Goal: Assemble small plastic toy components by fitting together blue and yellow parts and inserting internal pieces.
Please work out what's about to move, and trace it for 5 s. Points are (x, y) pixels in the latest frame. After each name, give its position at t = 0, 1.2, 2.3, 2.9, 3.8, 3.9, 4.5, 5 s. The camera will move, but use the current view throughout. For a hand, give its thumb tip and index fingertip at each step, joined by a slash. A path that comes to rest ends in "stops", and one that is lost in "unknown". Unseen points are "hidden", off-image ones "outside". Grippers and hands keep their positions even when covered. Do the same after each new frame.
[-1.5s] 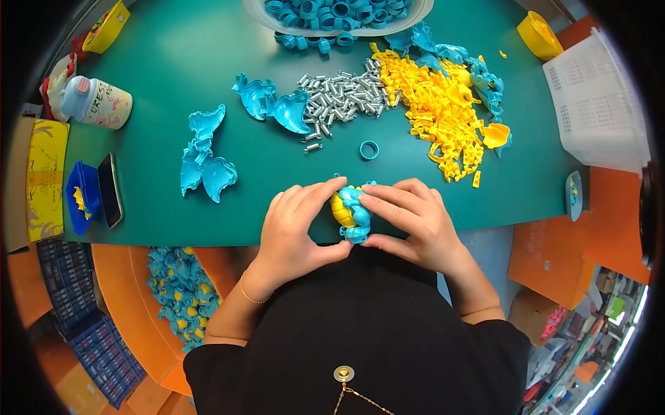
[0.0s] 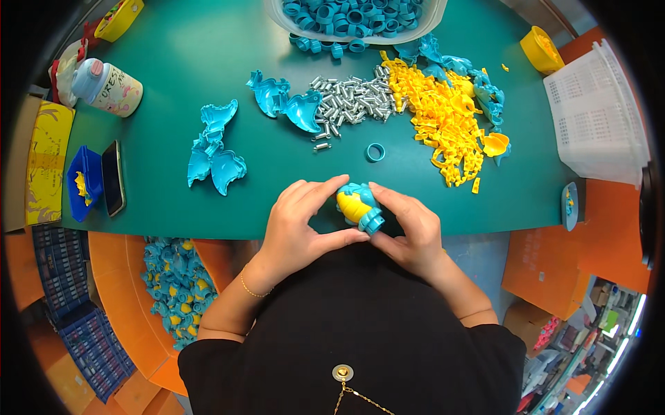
blue and yellow toy dinosaur: (359, 207) (362, 212) (322, 208) (319, 226) hidden hidden hidden hidden
blue plastic ring: (375, 153) (375, 153) (362, 216) (353, 222) hidden hidden hidden hidden
blue toy shell half: (226, 170) (226, 170) (226, 170) (226, 170) (226, 170) (226, 170) (347, 200) (348, 205)
small metal pin: (322, 146) (322, 146) (322, 146) (322, 146) (336, 162) (350, 165) (357, 191) (358, 192)
left hand: (357, 236)/(348, 175) (358, 228)/(358, 202) (343, 225)/(332, 184) (346, 249)/(321, 201) (197, 216)/(206, 192) (217, 178)/(233, 154) (343, 200)/(337, 171) (346, 236)/(342, 177)
right hand: (368, 229)/(376, 184) (373, 225)/(367, 194) (364, 231)/(359, 201) (350, 244)/(347, 211) (347, 164)/(345, 157) (360, 172)/(357, 163) (371, 198)/(365, 190) (368, 199)/(363, 193)

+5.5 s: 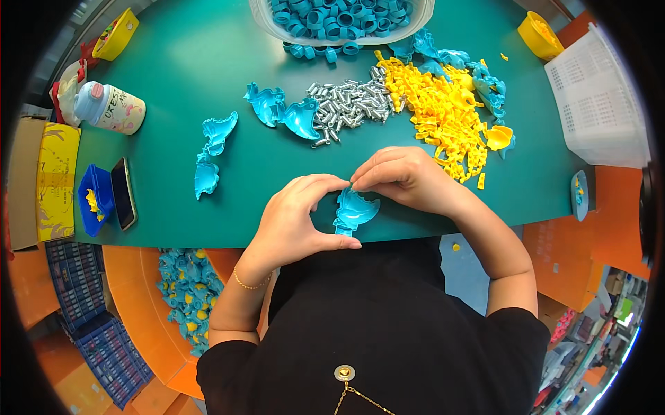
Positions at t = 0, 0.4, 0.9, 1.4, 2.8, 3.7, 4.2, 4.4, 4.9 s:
blue toy shell half: (354, 212) (353, 212) (355, 211) (357, 211) (358, 215) (357, 207) (368, 203) stops
yellow ribbed belly piece: hidden hidden hidden hidden hidden (391, 177) (356, 204) stops
left hand: (355, 245)/(346, 187) (357, 245)/(347, 186) (360, 242)/(347, 180) (366, 245)/(348, 185) (362, 244)/(354, 188) (363, 238)/(346, 180) (369, 233)/(351, 180) stops
right hand: (370, 191)/(361, 189) (367, 197)/(354, 190) (382, 184)/(382, 171) (411, 184)/(399, 169) (413, 113)/(413, 106) (408, 187)/(406, 180) (371, 214)/(364, 208) stops

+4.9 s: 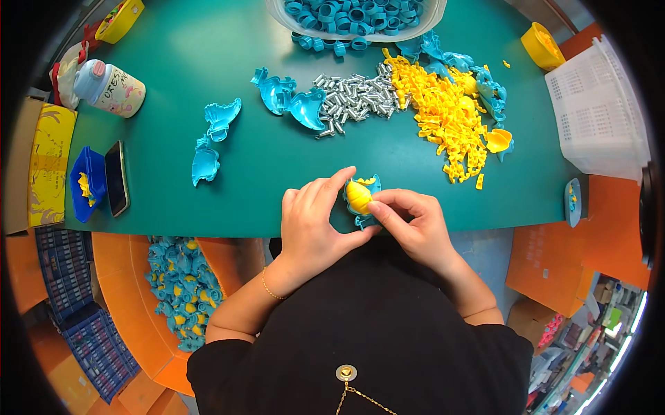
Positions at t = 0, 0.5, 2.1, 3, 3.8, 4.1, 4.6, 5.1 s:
blue toy shell half: (369, 197) (367, 194) (351, 204) (358, 207) (358, 204) (360, 203) (352, 208) (362, 209)
yellow spiked strip: (366, 181) (364, 180) (353, 184) hidden hidden hidden (341, 209) (361, 210)
yellow ribbed belly piece: (359, 197) (351, 199) (336, 205) (349, 204) (349, 202) (350, 202) (371, 205) (347, 198)
left hand: (367, 228)/(353, 173) (363, 225)/(352, 172) (351, 234)/(336, 173) (358, 232)/(350, 173) (360, 229)/(351, 175) (373, 230)/(351, 173) (361, 229)/(354, 185) (357, 225)/(359, 198)
right hand: (372, 209)/(366, 204) (364, 212)/(362, 208) (406, 240)/(406, 197) (375, 236)/(367, 187) (379, 229)/(365, 192) (362, 232)/(369, 186) (376, 229)/(372, 183) (372, 219)/(368, 198)

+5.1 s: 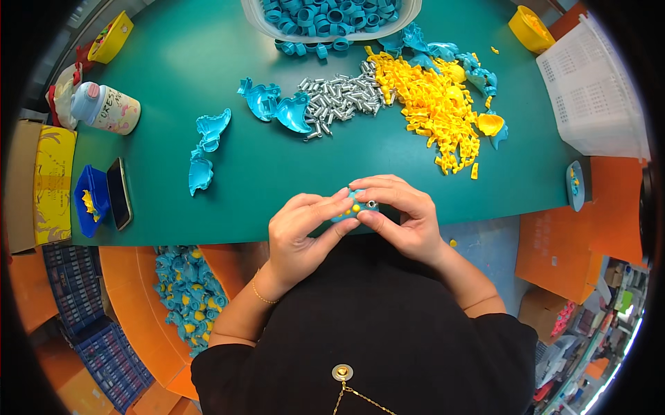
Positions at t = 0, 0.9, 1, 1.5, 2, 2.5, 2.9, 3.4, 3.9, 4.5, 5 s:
blue toy shell half: (353, 209) (297, 198) (296, 195) (306, 202) (312, 200) (311, 186) (299, 185) (330, 208) (325, 168) (337, 200) (174, 270)
yellow ribbed belly piece: (337, 198) (288, 188) (287, 186) (300, 192) (306, 193) (303, 180) (291, 182) (328, 205) (319, 166) (332, 198) (173, 262)
white basket of blue rings: (331, 15) outside outside outside outside outside outside hidden hidden hidden hidden
blue plastic ring: hidden hidden hidden hidden hidden hidden hidden (365, 190) (366, 164) (369, 196) hidden
left hand: (350, 224)/(349, 198) (282, 195)/(304, 166) (278, 195)/(303, 168) (289, 206)/(314, 179) (300, 205)/(315, 176) (311, 199)/(311, 161) (317, 201)/(306, 161) (360, 228)/(339, 183) (348, 177)/(331, 147) (361, 215)/(341, 172) (197, 274)/(171, 259)
right hand: (363, 217)/(357, 197) (414, 10)/(425, 9) (409, 10)/(415, 13) outside outside (352, 49)/(346, 38) (357, 115)/(344, 89) (365, 220)/(362, 195) (372, 164)/(364, 152) (371, 219)/(371, 192) (371, 116)/(371, 108)

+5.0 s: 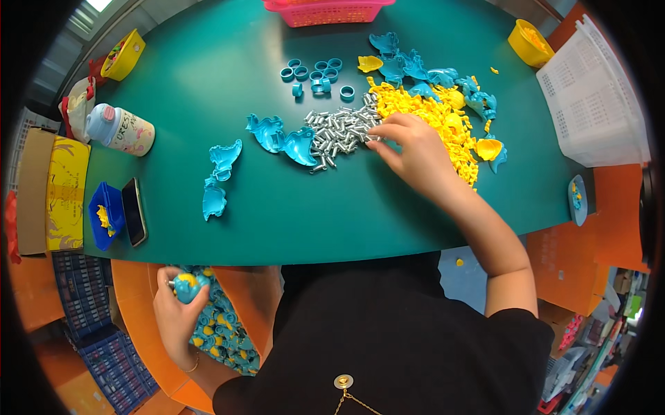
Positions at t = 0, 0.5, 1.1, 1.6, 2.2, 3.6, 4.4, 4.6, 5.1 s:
blue toy shell half: (300, 146) (300, 146) (363, 221) (360, 227) (359, 224) (366, 230) stops
left hand: (209, 291)/(185, 276) (244, 198)/(250, 179) (353, 240)/(354, 232) (362, 251)/(352, 200) (363, 251)/(353, 198) (365, 264)/(360, 205) (371, 257)/(361, 205) (372, 257)/(361, 203) (373, 259)/(367, 205)
right hand: (374, 146)/(374, 138) (380, 146)/(380, 141) (416, 126)/(419, 119) (377, 149)/(378, 140) (379, 148)/(378, 143) (363, 204)/(356, 196) (388, 215)/(390, 207) (378, 220)/(378, 212) (392, 228)/(380, 218)

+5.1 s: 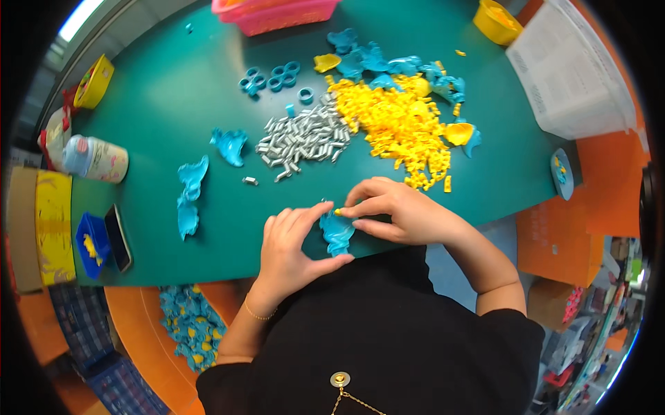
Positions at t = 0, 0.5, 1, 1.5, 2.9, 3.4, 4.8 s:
blue toy shell half: (337, 231) (332, 228) (329, 225) (330, 221) (336, 219) (337, 216) (335, 227)
small metal pin: (323, 201) (316, 201) (311, 200) (311, 196) hidden hidden hidden
yellow ribbed belly piece: (458, 133) (448, 127) (358, 206) (376, 199) (326, 222) (322, 227) (321, 231)
left hand: (347, 259)/(332, 207) (341, 257)/(321, 207) (341, 250)/(317, 204) (341, 248)/(318, 200) (340, 247)/(318, 199) (334, 248)/(318, 199) (340, 256)/(318, 205)
right hand: (361, 227)/(347, 218) (456, 140)/(454, 131) (372, 220)/(371, 209) (380, 218)/(387, 211) (335, 234)/(332, 234) (330, 241)/(332, 237) (275, 117)/(262, 112)

